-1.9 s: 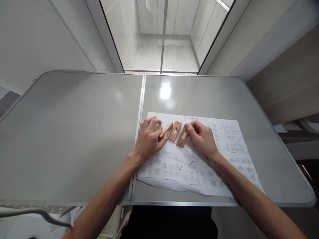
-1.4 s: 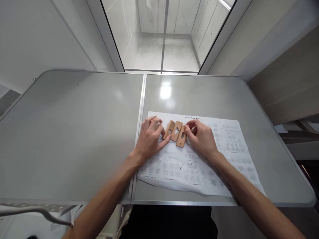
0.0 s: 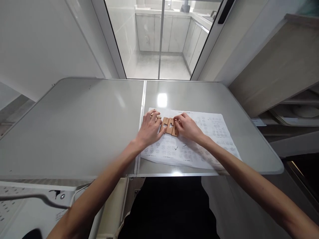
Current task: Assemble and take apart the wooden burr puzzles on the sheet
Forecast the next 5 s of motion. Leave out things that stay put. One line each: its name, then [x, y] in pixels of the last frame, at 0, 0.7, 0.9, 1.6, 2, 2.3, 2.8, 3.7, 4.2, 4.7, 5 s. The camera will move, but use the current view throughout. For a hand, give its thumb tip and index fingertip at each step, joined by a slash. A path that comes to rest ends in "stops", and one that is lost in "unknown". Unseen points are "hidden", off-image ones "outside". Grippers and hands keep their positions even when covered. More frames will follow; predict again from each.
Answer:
slotted wooden plank with side notch: [164, 125] [152, 134] stops
wooden plank with closed slot: [175, 128] [163, 140] stops
left hand: [165, 128]/[162, 126] [140, 133]/[138, 122] [135, 129]/[129, 118] [133, 121]/[124, 113] [133, 118]/[124, 112] stops
right hand: [176, 121]/[173, 122] [174, 132]/[173, 132] [182, 130]/[180, 130] [187, 131]/[184, 130] [187, 131]/[184, 132] [186, 130]/[193, 136] [186, 131]/[196, 135] [186, 128]/[196, 132] [186, 128]/[196, 133] [186, 133]/[196, 138] [184, 132]/[192, 138]

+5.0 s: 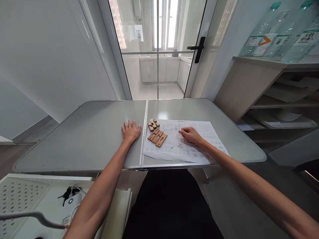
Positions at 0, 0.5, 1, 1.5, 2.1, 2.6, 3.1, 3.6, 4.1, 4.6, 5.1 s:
light wooden burr puzzle: [154, 124] [154, 124] [153, 124] [150, 122] [177, 145] [177, 149] [175, 149] [175, 149] [175, 149] [174, 145] [179, 143]
left hand: [139, 125]/[134, 121] [148, 126]/[145, 120] [161, 126]/[156, 118] [159, 124]/[153, 117] [187, 153]/[184, 136] [182, 157]/[179, 139] [177, 157]/[175, 141] [174, 156]/[175, 144] [173, 156]/[174, 146] [172, 150]/[169, 142] [170, 147]/[170, 142]
right hand: [178, 131]/[186, 136] [176, 133]/[181, 139] [177, 133]/[182, 139] [177, 132]/[181, 138] [183, 133]/[186, 140] [184, 143]/[185, 146] [181, 150]/[183, 148] [180, 152]/[182, 150] [182, 149]/[184, 152] [183, 146]/[183, 146] [184, 146]/[182, 144]

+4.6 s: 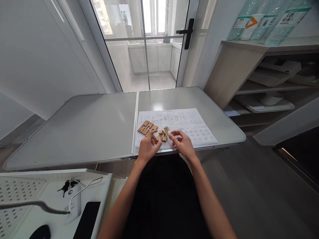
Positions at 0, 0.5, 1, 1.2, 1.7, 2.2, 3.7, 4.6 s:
left hand: [161, 139]/[158, 132] [158, 136]/[158, 132] [156, 140]/[158, 139] [155, 136]/[157, 138] [157, 135]/[157, 138] [155, 134]/[158, 133] [161, 140]/[161, 134] [161, 142]/[161, 133]
right hand: [169, 135]/[171, 135] [169, 134]/[169, 133] [169, 135]/[168, 134] [167, 137]/[166, 136] [161, 140]/[160, 139] [164, 137]/[162, 136] [160, 138]/[164, 140] [161, 136]/[164, 140]

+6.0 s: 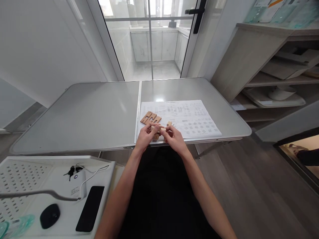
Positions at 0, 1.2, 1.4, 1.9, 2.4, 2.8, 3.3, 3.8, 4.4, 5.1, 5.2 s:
left hand: [160, 125]/[159, 128] [164, 132]/[162, 124] [168, 141]/[164, 124] [168, 138]/[162, 126] [170, 140]/[164, 128] [170, 141]/[164, 128] [168, 137]/[161, 126] [166, 134]/[158, 124] [168, 137]/[159, 122] [168, 139]/[164, 124] [168, 139]/[164, 124]
right hand: [160, 130]/[166, 134] [164, 125]/[166, 133] [164, 124]/[167, 134] [165, 123]/[165, 133] [165, 124]/[167, 133] [164, 124]/[168, 134] [170, 122]/[170, 130] [163, 132]/[168, 121] [173, 125]/[169, 126] [164, 130]/[160, 131] [162, 130]/[160, 132]

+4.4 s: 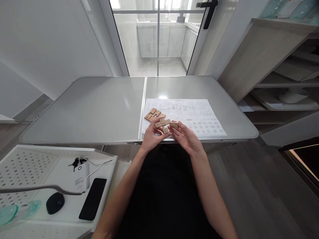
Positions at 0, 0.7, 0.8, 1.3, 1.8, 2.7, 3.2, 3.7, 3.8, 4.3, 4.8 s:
light wooden burr puzzle: [165, 125] [165, 127] [165, 127] [167, 130] [167, 131] [169, 123] [195, 102] [197, 104] stops
left hand: [172, 134]/[164, 119] [172, 136]/[168, 121] [172, 137]/[168, 121] [173, 140]/[170, 123] [173, 142]/[171, 125] [172, 137]/[168, 118] [170, 134]/[168, 122] [169, 133]/[168, 123] stops
right hand: [178, 122]/[173, 123] [168, 126]/[165, 128] [167, 127]/[164, 129] [172, 125]/[171, 127] [172, 125]/[176, 139] [173, 117]/[177, 132] [197, 99]/[195, 108] [201, 99]/[196, 108] [201, 99]/[196, 109] [202, 99]/[195, 110] [200, 102]/[195, 111]

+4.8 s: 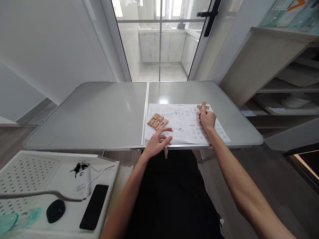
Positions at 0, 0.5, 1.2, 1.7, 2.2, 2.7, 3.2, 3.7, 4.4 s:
left hand: [173, 137]/[173, 131] [172, 136]/[172, 132] [168, 136]/[170, 134] [152, 124]/[154, 127] [145, 122]/[143, 117] [145, 122]/[143, 119] [146, 122]/[144, 120] [145, 122]/[144, 120] [145, 118]/[146, 122]
right hand: [203, 107]/[198, 116] [196, 112]/[195, 119] [190, 113]/[193, 121] [188, 113]/[191, 122] [174, 118]/[174, 123] [162, 128]/[160, 118] [159, 130]/[160, 117] [156, 131]/[160, 115] [158, 128]/[162, 115]

